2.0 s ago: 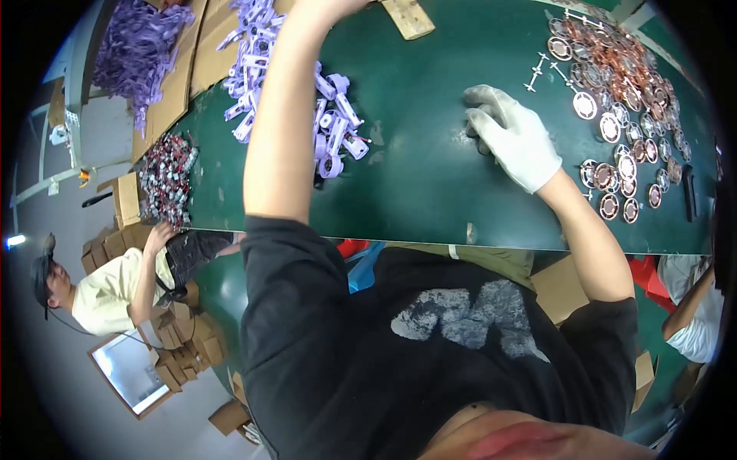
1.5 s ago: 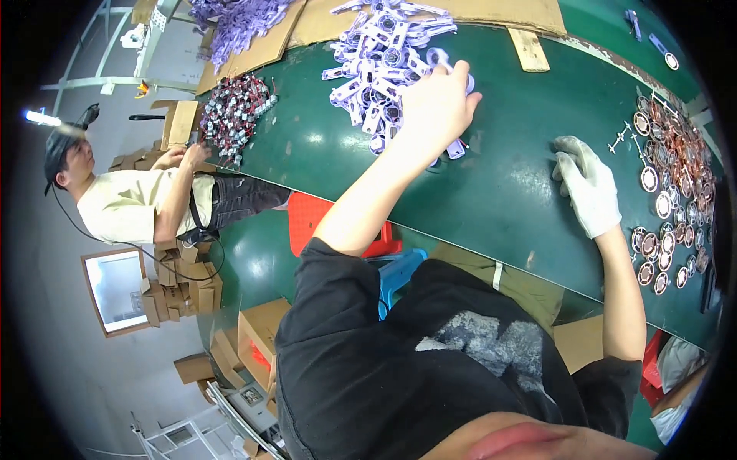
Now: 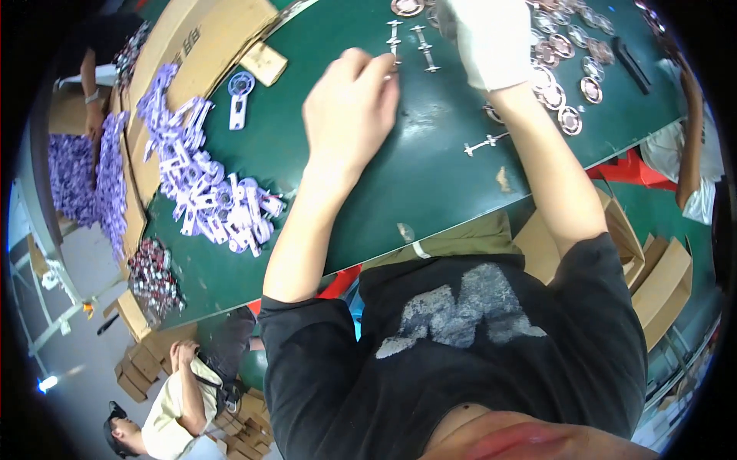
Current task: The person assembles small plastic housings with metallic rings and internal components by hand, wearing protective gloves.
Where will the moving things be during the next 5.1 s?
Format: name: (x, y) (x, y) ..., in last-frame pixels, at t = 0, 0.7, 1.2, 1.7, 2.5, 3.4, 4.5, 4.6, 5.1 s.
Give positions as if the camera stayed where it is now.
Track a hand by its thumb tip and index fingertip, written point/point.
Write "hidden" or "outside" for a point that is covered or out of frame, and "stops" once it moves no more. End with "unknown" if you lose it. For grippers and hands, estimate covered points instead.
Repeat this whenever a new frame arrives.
purple plastic fan housing: (414, 42) (378, 96) (373, 117) (374, 118) (366, 111) hidden hidden hidden hidden
rose-gold ring grille: hidden (332, 123) (345, 120) (364, 118) hidden hidden hidden hidden hidden
purple plastic fan housing: (240, 98) (240, 98) (240, 98) (240, 98) (240, 98) hidden (286, 73) (317, 71) (355, 95)
left hand: (393, 79)/(393, 67) (352, 138)/(328, 107) (366, 133)/(332, 108) (376, 137)/(349, 100) (369, 118)/(363, 99) outside (297, 71)/(273, 71) (316, 65)/(294, 68) (329, 26)/(347, 28)
right hand: outside (389, 101)/(388, 78) (374, 127)/(369, 102) (371, 127)/(376, 123) (372, 120)/(370, 107) (351, 117)/(343, 111) (356, 119)/(352, 120) (360, 106)/(355, 89) (347, 111)/(343, 71)

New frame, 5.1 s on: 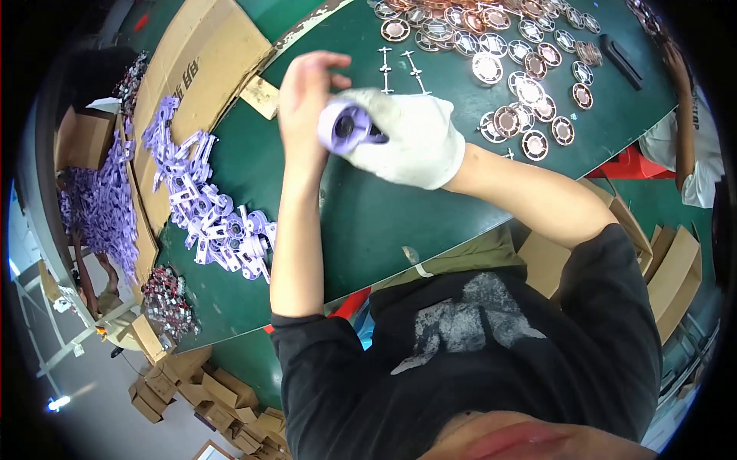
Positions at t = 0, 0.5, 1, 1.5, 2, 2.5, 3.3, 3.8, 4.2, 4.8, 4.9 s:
purple plastic fan housing: (350, 128) (350, 134) (371, 105) (373, 99) (370, 103) (370, 102) (369, 108) (356, 111) (356, 148) (358, 125) (358, 121)
rose-gold ring grille: hidden (386, 37) (373, 82) (360, 132) (359, 134) (353, 139) (360, 138) (342, 140) (356, 136) hidden hidden
left hand: (320, 60)/(338, 59) (384, 46)/(380, 37) (349, 115)/(345, 134) (355, 132)/(347, 152) (357, 132)/(346, 154) (374, 152)/(341, 122) (375, 154)/(354, 128) (368, 152)/(325, 127) (382, 153)/(338, 130) (399, 147)/(366, 118) (399, 137)/(364, 99)
right hand: (344, 145)/(337, 105) (345, 148)/(339, 118) (365, 118)/(370, 90) (375, 109)/(379, 83) (375, 112)/(377, 88) (376, 111)/(376, 88) (375, 118)/(374, 95) (375, 114)/(376, 92) (381, 148)/(363, 119) (378, 122)/(392, 130) (376, 113)/(393, 122)

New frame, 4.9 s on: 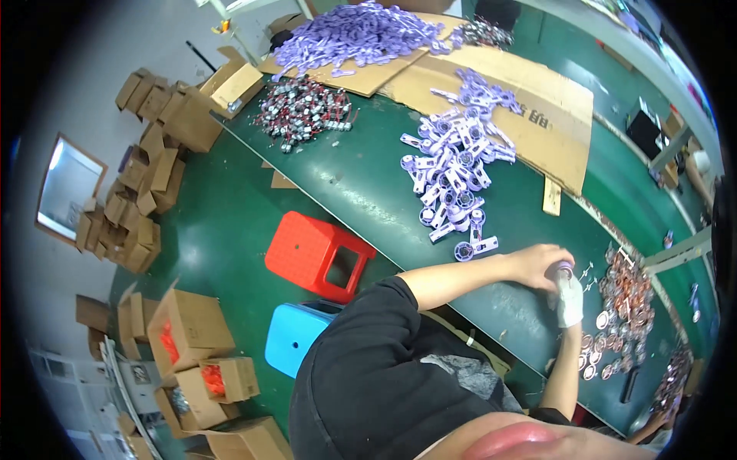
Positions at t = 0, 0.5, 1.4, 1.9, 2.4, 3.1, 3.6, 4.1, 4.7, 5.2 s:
purple plastic fan housing: (564, 268) (565, 257) (586, 216) (639, 176) hidden hidden hidden hidden hidden hidden
purple plastic fan housing: (474, 248) (474, 248) (474, 248) (474, 248) (493, 238) (591, 370) (573, 276) (557, 266) (555, 263) hidden
left hand: (556, 291)/(571, 265) (572, 267)/(575, 266) (582, 193)/(575, 205) (578, 206)/(575, 205) (486, 251)/(493, 233) (570, 346)/(590, 330) (534, 269)/(551, 252) (540, 271)/(557, 249) (541, 278)/(559, 257) (575, 191)/(574, 190)
right hand: (559, 271)/(553, 282) (561, 264)/(556, 266) (551, 263)/(548, 256) (541, 266)/(539, 258) (548, 266)/(544, 260) (592, 380)/(590, 368) (576, 282)/(573, 277) (554, 273)/(553, 266) (538, 268)/(534, 264) (546, 262)/(554, 254)

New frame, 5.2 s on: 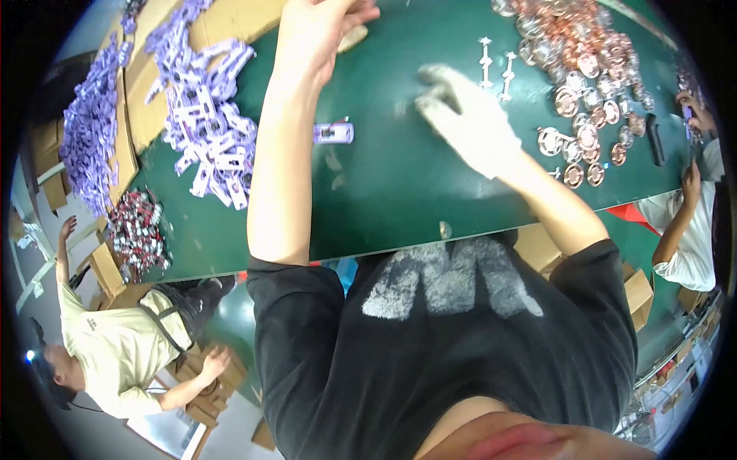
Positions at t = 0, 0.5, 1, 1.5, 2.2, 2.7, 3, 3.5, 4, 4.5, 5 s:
purple plastic fan housing: (327, 133) (315, 129) outside (478, 40) (429, 95) (435, 103) (437, 126) (439, 123) (432, 120) (412, 36) hidden
rose-gold ring grille: hidden hidden hidden (504, 131) (342, 80) (367, 71) (411, 118) (413, 122) (430, 134) hidden hidden
left hand: outside (306, 127)/(299, 106) (452, 85)/(458, 69) (499, 149)/(497, 128) (330, 80)/(325, 78) (377, 88)/(362, 61) (412, 133)/(426, 117) (426, 140)/(417, 101) (444, 160)/(437, 110) (388, 18)/(392, 13) (265, 102)/(226, 110)
right hand: (418, 107)/(422, 76) (410, 121)/(401, 92) (497, 26)/(499, 15) (506, 17)/(487, 15) (444, 107)/(446, 125) (445, 114)/(451, 134) (440, 133)/(446, 152) (437, 132)/(442, 152) (417, 146)/(423, 135) (430, 103)/(432, 79) (428, 110)/(421, 89)

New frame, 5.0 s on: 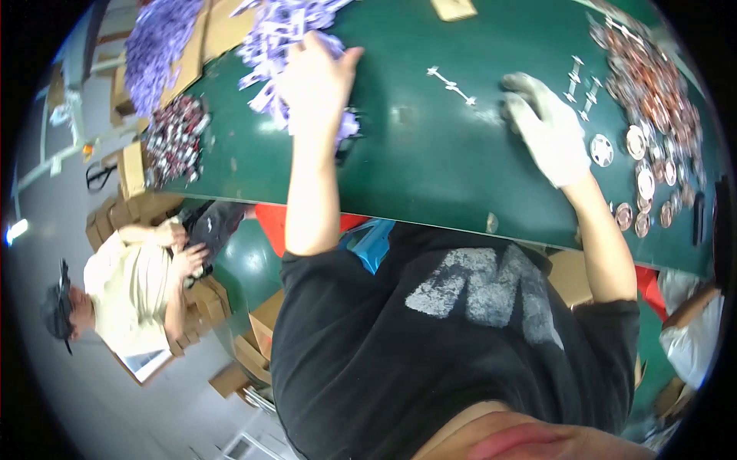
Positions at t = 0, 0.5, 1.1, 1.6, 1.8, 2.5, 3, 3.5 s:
purple plastic fan housing: (328, 48) (521, 79) (528, 78) (533, 77) (521, 87) (518, 102) (509, 102) hidden
rose-gold ring grille: (601, 149) (601, 149) (544, 120) (488, 100) (493, 89) (497, 93) (499, 106) hidden
left hand: (349, 48)/(308, 44) (497, 77)/(524, 63) (546, 130)/(544, 117) (491, 116)/(492, 79) (498, 107)/(499, 68) (502, 112)/(511, 76) (516, 112)/(518, 89) outside
right hand: (507, 97)/(503, 79) (541, 53)/(499, 65) (581, 56)/(584, 35) (538, 86)/(547, 77) (525, 97)/(535, 74) (510, 108)/(516, 82) (492, 113)/(503, 101) (509, 86)/(513, 64)

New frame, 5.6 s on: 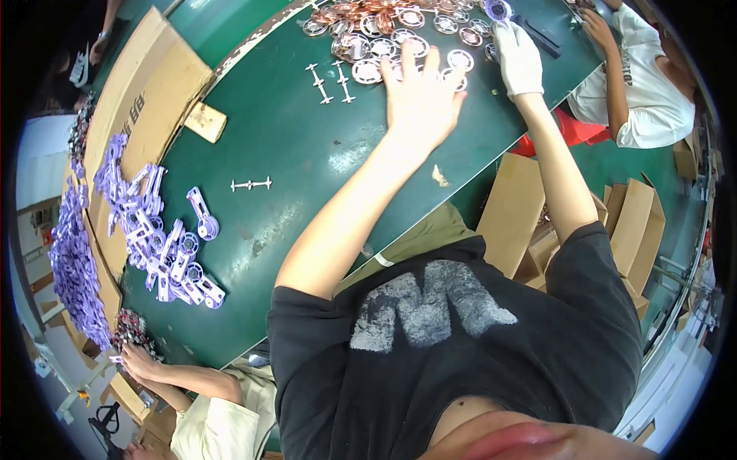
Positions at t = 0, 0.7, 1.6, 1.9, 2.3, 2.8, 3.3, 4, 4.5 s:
purple plastic fan housing: (499, 13) (271, 125) (293, 165) (265, 167) (293, 175) (291, 126) hidden hidden hidden
rose-gold ring grille: hidden (260, 152) (286, 177) (257, 179) (294, 186) (291, 136) hidden hidden hidden
purple plastic fan housing: (203, 215) (203, 215) (203, 215) (203, 215) (203, 215) (203, 215) (203, 215) (273, 185) (296, 102)
left hand: (460, 93)/(461, 64) (294, 152)/(247, 138) (295, 186)/(270, 148) (260, 184)/(241, 156) (310, 187)/(285, 159) (283, 142)/(278, 114) (171, 112)/(164, 109) (263, 184)/(270, 169) (298, 171)/(297, 150)
right hand: (497, 37)/(498, 22) (281, 131)/(306, 141) (300, 183)/(301, 158) (305, 162)/(279, 117) (301, 180)/(296, 158) (288, 154)/(287, 136) (294, 121)/(288, 103) (293, 162)/(248, 162) (305, 110)/(310, 90)

